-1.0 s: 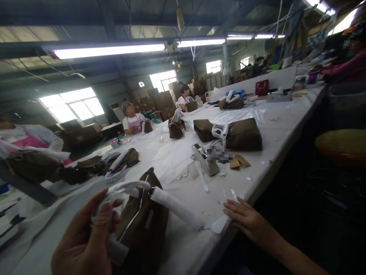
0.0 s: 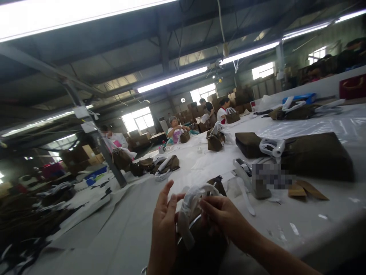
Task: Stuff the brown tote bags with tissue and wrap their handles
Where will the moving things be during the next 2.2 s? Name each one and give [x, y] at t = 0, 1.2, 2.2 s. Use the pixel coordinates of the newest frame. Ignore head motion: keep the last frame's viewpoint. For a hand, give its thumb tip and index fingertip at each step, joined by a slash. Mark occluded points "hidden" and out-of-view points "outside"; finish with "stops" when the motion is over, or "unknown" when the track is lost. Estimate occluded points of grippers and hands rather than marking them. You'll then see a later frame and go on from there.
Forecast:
white serrated tie strip: [197, 200] [182, 186] [182, 193]
left hand: [176, 191]/[173, 183] [180, 182]/[180, 180] [178, 182]/[173, 171]
right hand: [200, 200]/[200, 217] [184, 189]/[184, 194] [187, 193]/[183, 197]

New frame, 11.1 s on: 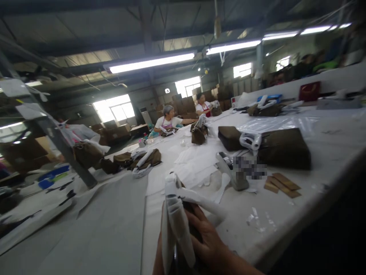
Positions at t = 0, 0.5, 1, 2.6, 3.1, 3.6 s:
brown tote bag with white-wrapped handles: [182, 233] [199, 162] [209, 119] [221, 118] stops
brown tote bag with white-wrapped handles: [147, 160] [147, 160] [147, 160] [142, 155] [131, 197] [151, 240]

